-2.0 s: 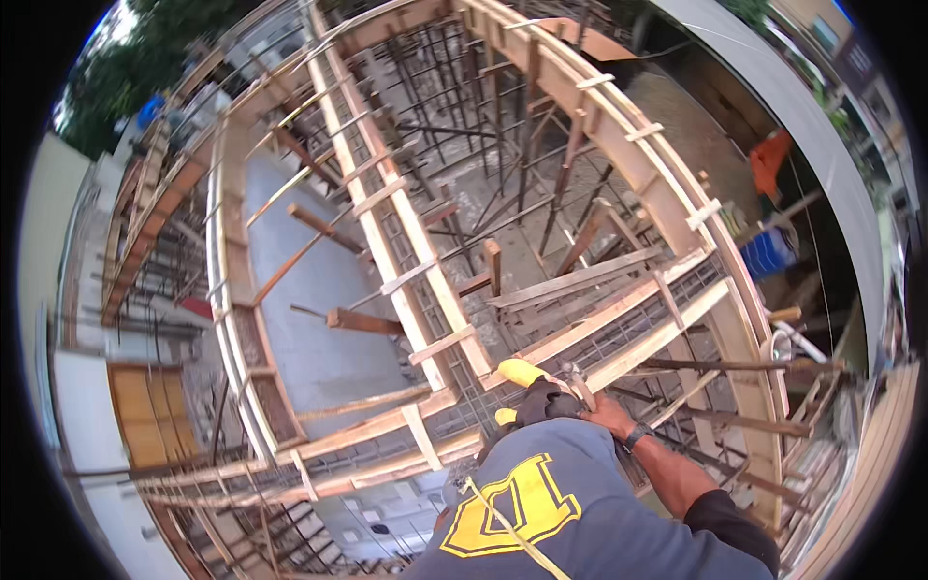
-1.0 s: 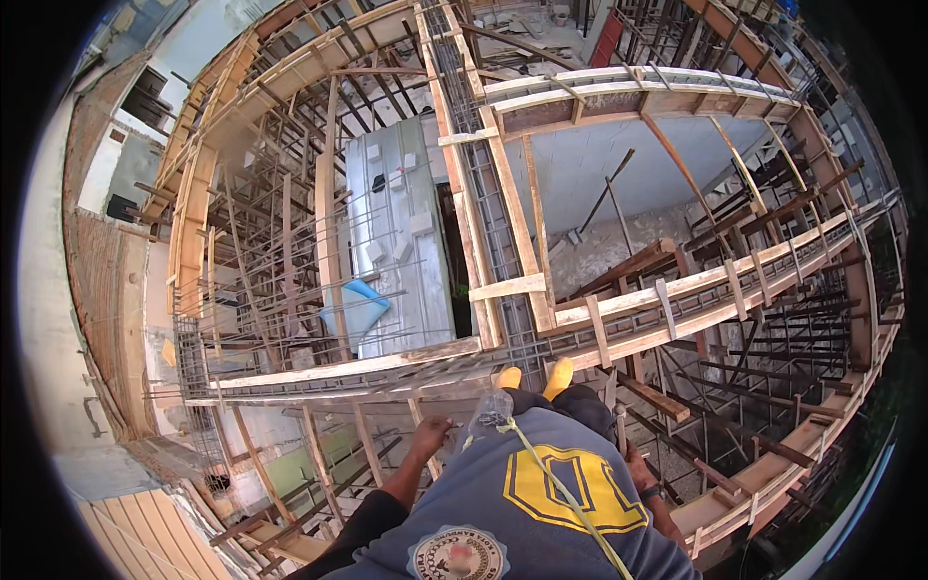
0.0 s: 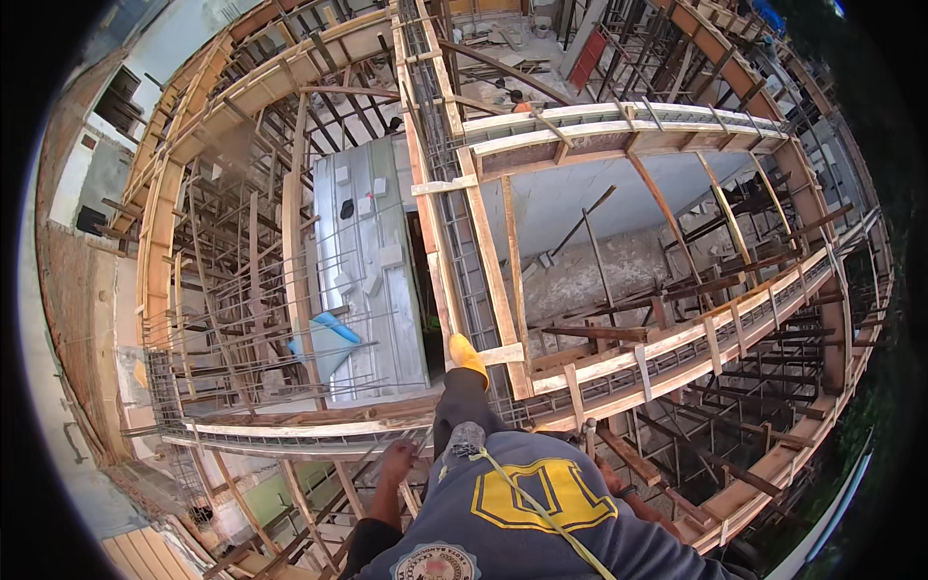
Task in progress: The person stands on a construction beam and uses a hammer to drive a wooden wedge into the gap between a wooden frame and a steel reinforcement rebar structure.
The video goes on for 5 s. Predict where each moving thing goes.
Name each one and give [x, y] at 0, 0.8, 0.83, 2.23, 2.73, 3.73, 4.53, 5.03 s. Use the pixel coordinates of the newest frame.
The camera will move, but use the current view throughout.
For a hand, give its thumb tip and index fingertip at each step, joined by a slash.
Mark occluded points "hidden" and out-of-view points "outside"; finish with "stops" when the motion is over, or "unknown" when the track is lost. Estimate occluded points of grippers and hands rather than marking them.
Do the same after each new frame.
ball-peen hammer with darker wooden handle: [590, 441] [545, 266] [541, 260] [522, 216] [523, 187] [524, 140] [570, 91] [511, 141]
left hand: [414, 445]/[413, 446] [350, 250]/[347, 254] [349, 254]/[347, 259] [399, 126]/[395, 133] [413, 117]/[408, 124] [465, 31]/[463, 35] [499, 25]/[497, 31] [508, 30]/[505, 33]
right hand: [576, 474]/[582, 464] [535, 285]/[547, 287] [533, 277]/[545, 278] [510, 212]/[511, 236] [514, 205]/[511, 225] [515, 131]/[507, 152] [564, 84]/[556, 95] [501, 130]/[494, 145]

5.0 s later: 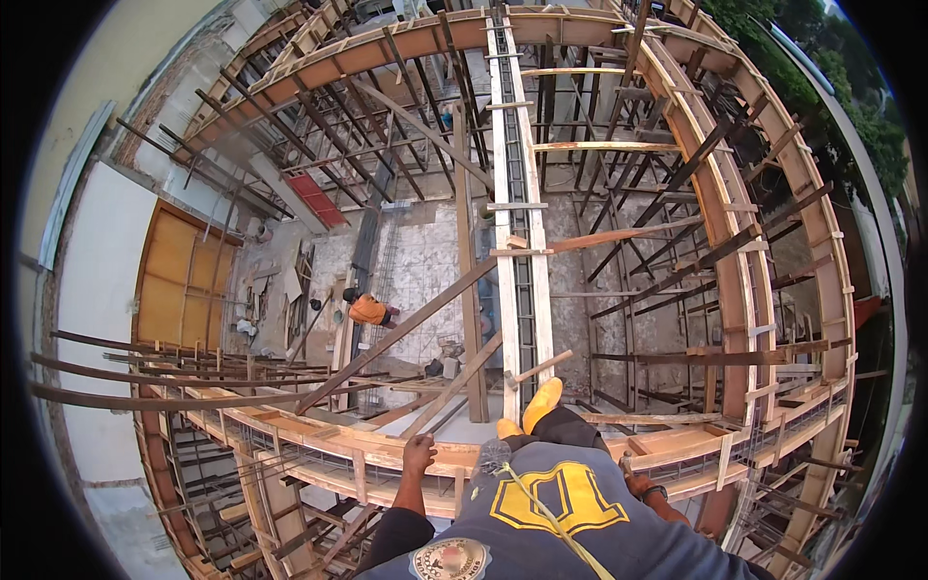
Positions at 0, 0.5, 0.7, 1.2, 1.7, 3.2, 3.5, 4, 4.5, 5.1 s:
ball-peen hammer with darker wooden handle: [628, 468] [619, 421] [614, 416] [612, 382] [607, 367] [579, 371] [570, 385] [576, 385] [584, 405] [596, 398]
small wooden wedge block: [516, 242] [516, 242] [516, 242] [516, 242] [516, 242] [516, 242] [510, 239] [511, 284] [512, 326] [476, 334]
left hand: [430, 435]/[430, 436] [440, 413]/[438, 417] [442, 391]/[440, 396] [477, 321]/[472, 339] [515, 314]/[517, 335] [507, 262]/[508, 252] [504, 249]/[510, 236] [503, 298]/[500, 283] [516, 339]/[500, 333] [489, 350]/[472, 346]
right hand: [617, 479]/[628, 485] [614, 428]/[613, 443] [606, 424]/[610, 438] [607, 391]/[611, 409] [599, 369]/[602, 387] [567, 379]/[567, 386] [561, 392]/[563, 398] [565, 393]/[567, 399] [576, 416]/[578, 420] [588, 418]/[589, 424]

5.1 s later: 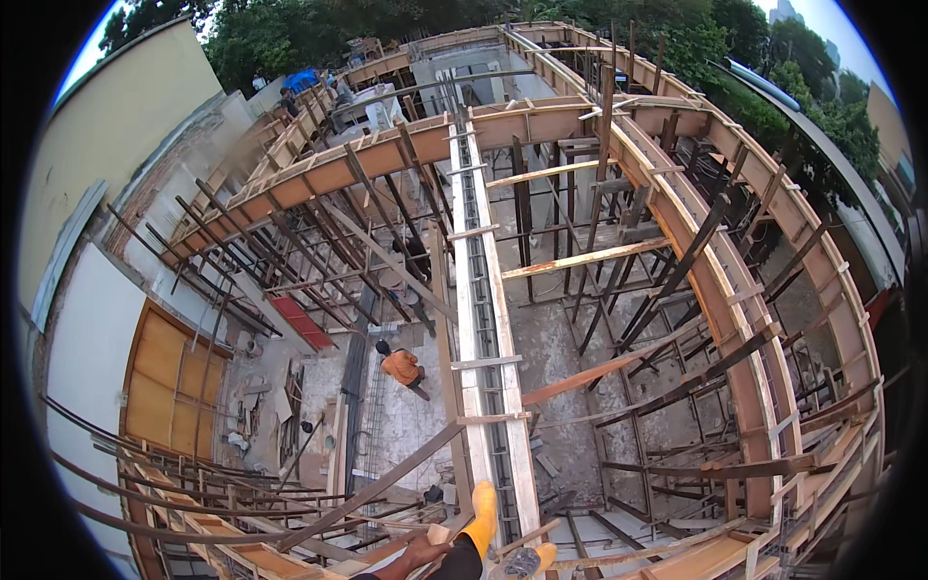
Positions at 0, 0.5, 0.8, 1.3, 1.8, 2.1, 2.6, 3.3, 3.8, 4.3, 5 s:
ball-peen hammer with darker wooden handle: [593, 568] [604, 566] [615, 563] [613, 568] [611, 573] [609, 576] outside outside outside outside outside
small wooden wedge block: [436, 536] [419, 548] [407, 557] [418, 578] outside outside [401, 572] [417, 575] [449, 535] [435, 482] [528, 500]
left hand: [454, 549]/[439, 538] [446, 556]/[423, 550] [431, 564]/[408, 556] outside/[428, 576] outside outside [424, 573]/[419, 568] outside/[425, 572] [455, 544]/[448, 527] [431, 497]/[432, 485] [516, 503]/[516, 486]

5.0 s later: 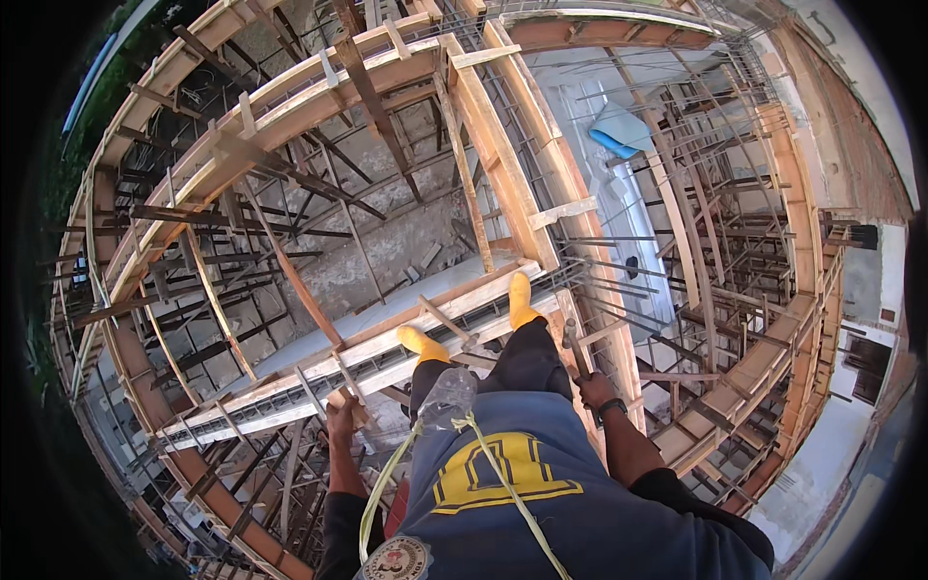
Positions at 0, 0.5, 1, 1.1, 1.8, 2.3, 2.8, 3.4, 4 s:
ball-peen hammer with darker wooden handle: [581, 361] [629, 301] [634, 271] [638, 276] [646, 277] [649, 275] [643, 274] [653, 276] [651, 277]
small wooden wedge block: [339, 399] [402, 383] [419, 364] [418, 362] [413, 353] [430, 365] [539, 450] [588, 437] [537, 397]
left hand: [351, 399]/[345, 396] [422, 380]/[417, 383] [440, 364]/[425, 361] [434, 362]/[419, 361] [424, 355]/[417, 354] [440, 368]/[432, 363] [548, 443]/[537, 449] [597, 432]/[584, 436] [544, 393]/[531, 396]
right hand: [569, 377]/[578, 386] [624, 320]/[631, 318] [630, 298]/[641, 292] [629, 296]/[640, 291] [633, 297]/[638, 293] [634, 299]/[638, 294] [632, 288]/[633, 286] [642, 277]/[643, 277] [645, 269]/[643, 272]

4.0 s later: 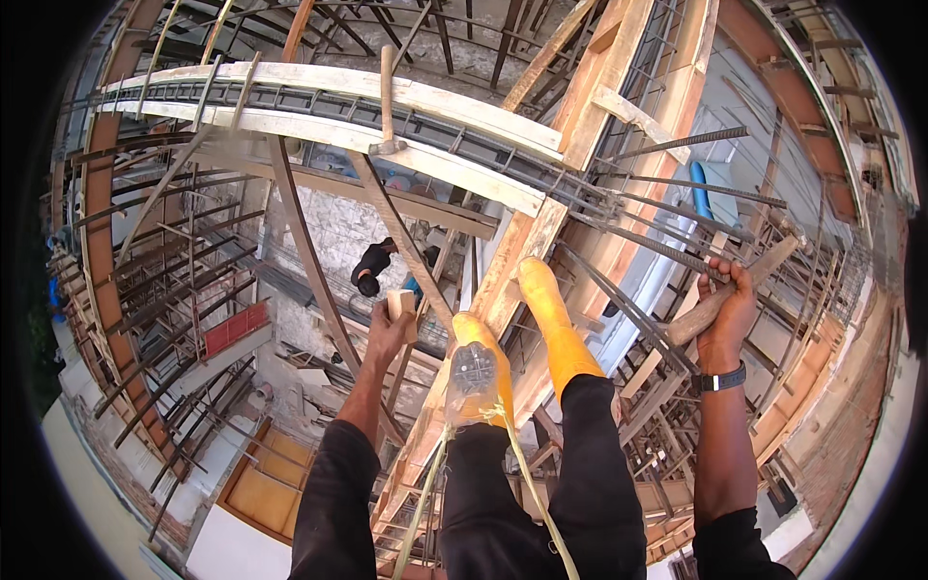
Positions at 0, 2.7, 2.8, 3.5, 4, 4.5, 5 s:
ball-peen hammer with darker wooden handle: [737, 287] [508, 52] [506, 51] [543, 130] [530, 142] [497, 123] [460, 104]
small wooden wedge block: [400, 306] [534, 156] [534, 154] [440, 176] [435, 169] [455, 196] [365, 237]
left hand: [413, 310]/[396, 299] [538, 171]/[520, 155] [538, 169]/[520, 155] [444, 189]/[426, 181] [436, 183]/[417, 174] [456, 208]/[440, 200] [374, 246]/[360, 248]
right hand: [739, 264]/[732, 266] [504, 66]/[522, 65] [507, 69]/[524, 70] [537, 139]/[543, 144] [524, 156]/[527, 161] [495, 135]/[503, 142] [469, 128]/[476, 114]

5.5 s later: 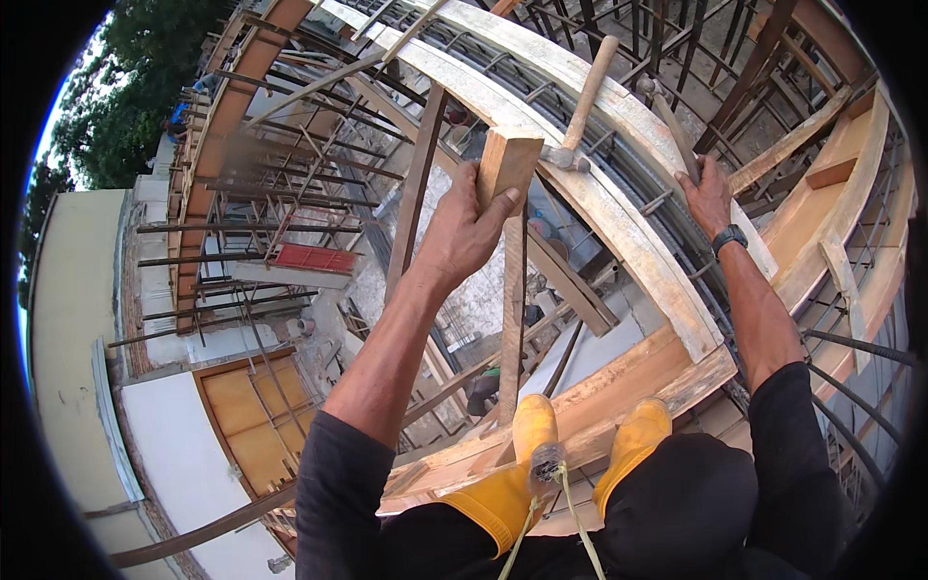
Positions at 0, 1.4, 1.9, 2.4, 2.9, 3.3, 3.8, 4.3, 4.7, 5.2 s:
ball-peen hammer with darker wooden handle: [679, 141] [682, 147] [679, 157] [676, 155] [678, 155] [677, 154] [677, 152] [677, 155] [674, 155] [687, 124]
small wooden wedge block: [506, 170] [423, 165] [504, 69] [530, 79] [527, 79] [531, 82] [532, 78] [534, 76] [534, 81] [541, 76]
left hand: [511, 192]/[486, 180] [429, 188]/[407, 169] [510, 86]/[491, 74] [534, 96]/[519, 77] [529, 96]/[514, 80] [531, 100]/[516, 87] [536, 95]/[517, 85] [540, 90]/[524, 79] [545, 101]/[524, 83] [546, 99]/[527, 82]
right hand: [680, 174]/[698, 162] [682, 183]/[702, 170] [685, 197]/[705, 163] [686, 196]/[705, 163] [684, 195]/[706, 160] [684, 196]/[705, 161] [685, 193]/[705, 159] [684, 196]/[707, 162] [686, 196]/[708, 162] [689, 164]/[699, 148]

